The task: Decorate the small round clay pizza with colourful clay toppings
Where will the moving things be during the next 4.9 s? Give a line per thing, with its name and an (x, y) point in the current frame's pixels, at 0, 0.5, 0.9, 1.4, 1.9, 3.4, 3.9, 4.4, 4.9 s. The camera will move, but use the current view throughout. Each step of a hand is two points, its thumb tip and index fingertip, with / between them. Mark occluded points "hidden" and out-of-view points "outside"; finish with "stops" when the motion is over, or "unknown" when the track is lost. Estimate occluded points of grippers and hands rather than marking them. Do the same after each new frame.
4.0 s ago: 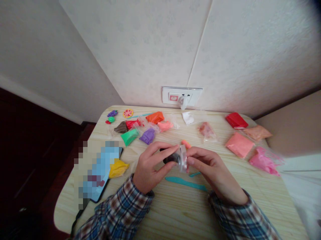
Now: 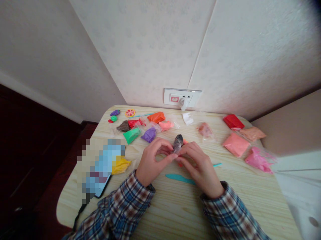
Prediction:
left hand: (177, 155)/(173, 152) (178, 158)/(173, 154) (177, 155)/(172, 152) (177, 154)/(172, 152) (176, 153)/(172, 151) (170, 153)/(175, 150) stops

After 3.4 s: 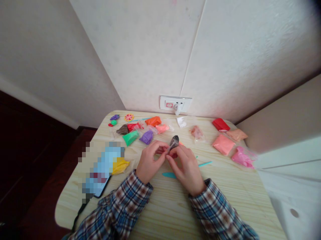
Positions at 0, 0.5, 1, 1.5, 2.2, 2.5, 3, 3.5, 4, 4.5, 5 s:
clear bag of black clay: (174, 143) (168, 142) (173, 142) (172, 143) (172, 143) (172, 143) (174, 143) (172, 142) (173, 150) (172, 148) (174, 155)
left hand: (166, 153)/(170, 150) (166, 154)/(172, 152) (166, 154)/(172, 152) (167, 153)/(171, 154) (167, 153)/(171, 155) (167, 154)/(171, 155) (169, 153)/(171, 156) (168, 153)/(173, 155) (163, 152)/(168, 153) (167, 163)/(178, 147) (176, 166)/(178, 146)
right hand: (168, 156)/(169, 158) (170, 154)/(170, 158) (172, 154)/(169, 159) (171, 156)/(168, 160) (171, 156)/(168, 161) (171, 157)/(170, 163) (172, 157)/(171, 165) (171, 154)/(171, 163) (168, 162)/(169, 171) (175, 157)/(175, 166) (178, 155)/(178, 167)

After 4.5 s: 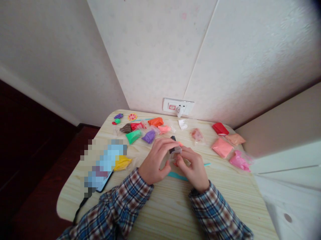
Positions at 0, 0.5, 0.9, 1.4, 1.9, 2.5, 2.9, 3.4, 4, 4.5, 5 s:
clear bag of black clay: (174, 147) (175, 154) (171, 155) (164, 149) (168, 156) (170, 158) (173, 162) stops
thin teal sculpting tool: (207, 164) (207, 164) (207, 164) (207, 164) (196, 168) (199, 152) (185, 145) (188, 147) (187, 148) stops
left hand: (169, 161)/(180, 147) (177, 165)/(180, 146) (170, 157)/(175, 149) (167, 153)/(167, 147) (174, 161)/(170, 154) (175, 165)/(173, 156) (178, 167)/(177, 160) stops
right hand: (177, 156)/(176, 165) (179, 154)/(178, 165) (179, 154)/(178, 163) (190, 165)/(188, 165) (190, 173)/(189, 171) (196, 159)/(195, 160) (189, 168)/(187, 169) (188, 173)/(187, 174) stops

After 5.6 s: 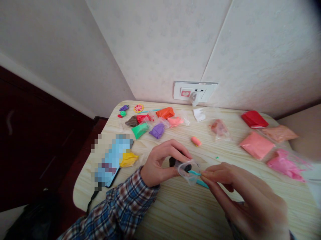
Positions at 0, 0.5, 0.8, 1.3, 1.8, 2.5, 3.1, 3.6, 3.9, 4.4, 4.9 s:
clear bag of black clay: (185, 168) (183, 169) (183, 168) (184, 171) (175, 154) (171, 142) (169, 141) stops
thin teal sculpting tool: (203, 175) (202, 177) (202, 178) (204, 180) (208, 171) (211, 159) (203, 163) (203, 162) (204, 162) (203, 160) (207, 155)
tiny bit of black clay: hidden hidden hidden hidden (198, 167) (196, 148) (186, 155) hidden hidden hidden hidden
left hand: (192, 176)/(191, 167) (189, 174)/(190, 168) (189, 174)/(191, 167) (193, 176)/(191, 169) (185, 157)/(184, 150) (175, 146)/(177, 135) (188, 155)/(186, 154) (185, 151)/(185, 152) (189, 155)/(186, 153) (184, 150)/(185, 152) (177, 145)/(179, 150)
right hand: (207, 182)/(205, 185) (205, 184)/(203, 188) (204, 183)/(202, 185) (198, 180)/(200, 186) (206, 169)/(207, 176) (207, 157)/(204, 157) (197, 163)/(193, 162) (200, 162)/(195, 161) (200, 162)/(195, 161) (201, 161)/(196, 160) (204, 156)/(200, 155)

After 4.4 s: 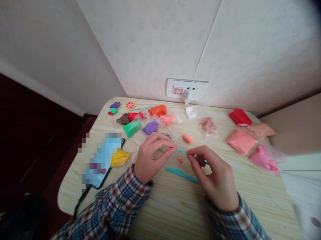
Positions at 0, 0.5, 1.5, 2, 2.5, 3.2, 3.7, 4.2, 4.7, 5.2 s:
tiny bit of black clay: hidden hidden (184, 161) (185, 159) (184, 158) (183, 157) (180, 156) (177, 154) (175, 153) hidden
left hand: (175, 148)/(177, 150) (169, 143)/(170, 148) (187, 158)/(186, 164) (185, 159)/(186, 160) (183, 158)/(185, 161) (181, 158)/(184, 159) (179, 156)/(183, 157) (177, 155)/(178, 156) (174, 155)/(178, 156) (170, 141)/(172, 143)
right hand: (191, 158)/(187, 157) (195, 153)/(191, 152) (189, 163)/(186, 159) (191, 161)/(188, 159) (188, 161)/(187, 159) (188, 160)/(187, 159) (211, 154)/(206, 154) (207, 154)/(206, 159) (208, 154)/(206, 158) (202, 149)/(201, 153)

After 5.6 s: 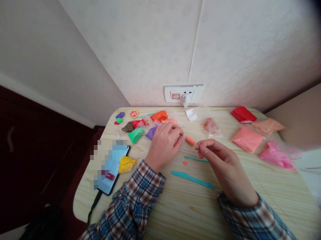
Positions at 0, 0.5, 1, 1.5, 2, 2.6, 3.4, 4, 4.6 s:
small flat coral clay piece: (185, 163) (185, 163) (185, 163) (185, 163) (186, 162) (185, 156) (175, 151) (185, 166) (186, 170)
left hand: (181, 136)/(183, 136) (178, 141)/(180, 141) (174, 141)/(178, 141) (176, 148)/(181, 145) (188, 167)/(187, 163) (185, 157)/(187, 157) (180, 153)/(177, 149) (188, 169)/(185, 163) (188, 174)/(187, 168)
right hand: (200, 148)/(200, 153) (199, 148)/(197, 149) (199, 148)/(197, 149) (202, 146)/(199, 151) (200, 146)/(199, 148) (202, 145)/(199, 150) (206, 143)/(200, 150) (222, 151)/(199, 147) (215, 168)/(191, 161)

